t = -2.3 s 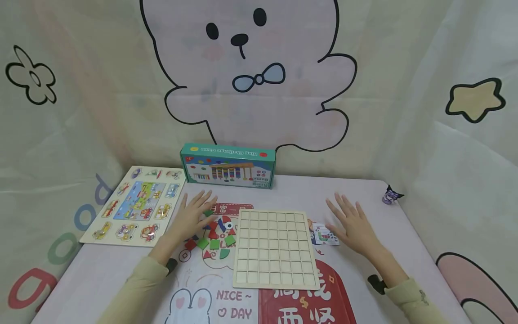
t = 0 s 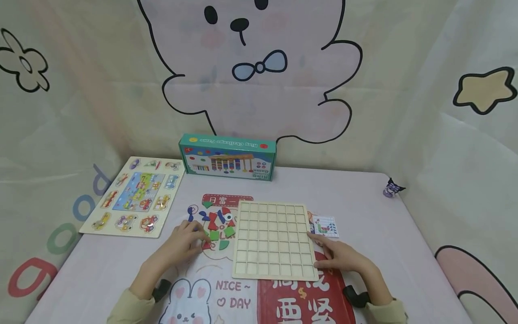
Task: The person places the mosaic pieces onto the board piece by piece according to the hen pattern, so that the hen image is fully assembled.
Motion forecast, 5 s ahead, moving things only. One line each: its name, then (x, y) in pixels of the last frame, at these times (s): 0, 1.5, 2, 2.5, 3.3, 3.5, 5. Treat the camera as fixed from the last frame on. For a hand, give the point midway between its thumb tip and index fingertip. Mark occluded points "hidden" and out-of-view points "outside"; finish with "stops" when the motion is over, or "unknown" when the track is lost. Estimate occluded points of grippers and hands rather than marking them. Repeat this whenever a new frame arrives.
red triangle mosaic piece: (207, 245) (222, 228) (234, 227) (243, 223) stops
left hand: (209, 248) (231, 235) (239, 231) (246, 226) (249, 227) (249, 227) (217, 217)

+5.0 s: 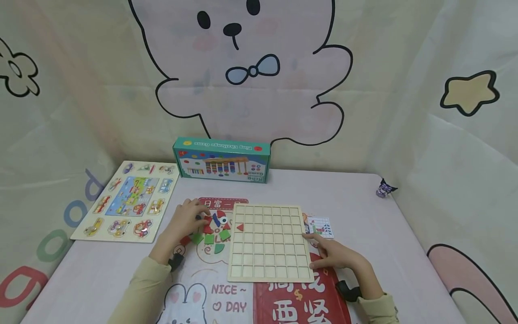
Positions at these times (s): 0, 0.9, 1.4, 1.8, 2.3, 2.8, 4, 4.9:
red quarter-circle mosaic piece: (207, 219) (208, 220) (208, 219) (209, 218) (213, 215) (223, 214) (247, 216) (250, 218)
left hand: (212, 220) (211, 221) (212, 221) (212, 219) (218, 215) (228, 216) (252, 218) (252, 219)

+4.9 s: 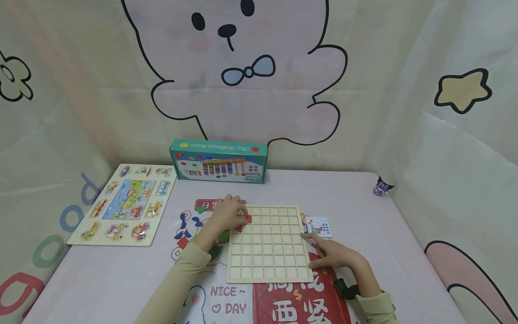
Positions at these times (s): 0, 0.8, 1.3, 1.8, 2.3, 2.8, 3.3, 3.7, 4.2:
white eye mosaic piece: (221, 221) (221, 221) (221, 221) (221, 221) (222, 222) (223, 221) (234, 222) (242, 225) (245, 228)
left hand: (250, 220) (242, 224) (224, 223) (222, 226) (225, 224) (226, 221) (238, 224) (246, 227) (248, 228)

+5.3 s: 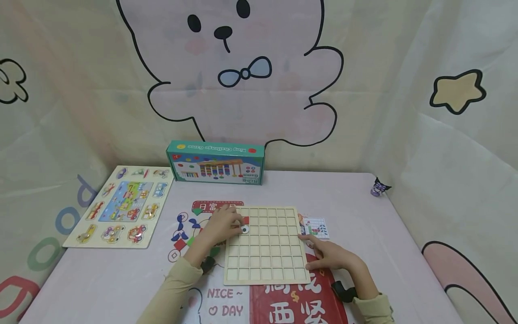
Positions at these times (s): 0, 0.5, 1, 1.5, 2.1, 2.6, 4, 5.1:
green square mosaic piece: hidden hidden hidden hidden (192, 242) (193, 242) (212, 238) (239, 236)
left hand: (246, 229) (243, 229) (232, 230) (217, 229) (197, 226) (194, 242) (212, 241) (240, 237)

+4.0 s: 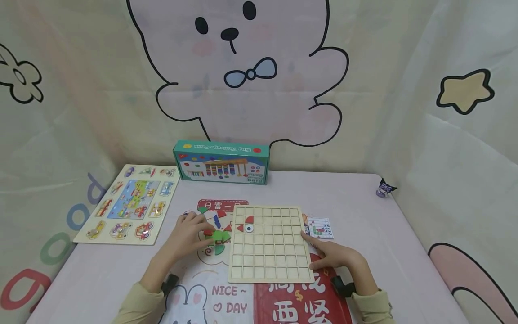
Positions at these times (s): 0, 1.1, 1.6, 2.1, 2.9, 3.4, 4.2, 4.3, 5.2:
green square mosaic piece: (217, 236) (243, 235) (246, 237) stops
left hand: (217, 239) (245, 236) (247, 238) (248, 238) (247, 238) (248, 238) (245, 236) (242, 234) (217, 240)

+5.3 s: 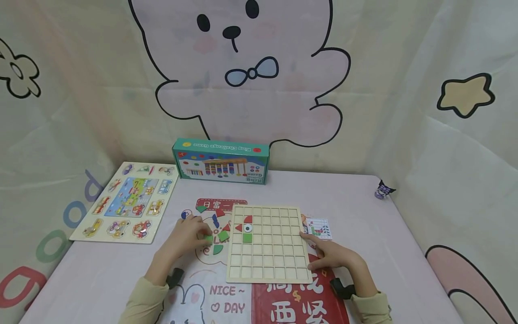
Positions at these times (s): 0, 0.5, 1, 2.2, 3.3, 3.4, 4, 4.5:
green square mosaic piece: (208, 239) (208, 240) (214, 240) (239, 246) (246, 249) stops
left hand: (214, 242) (209, 244) (215, 242) (241, 248) (247, 248) (246, 248) (246, 248) (231, 241)

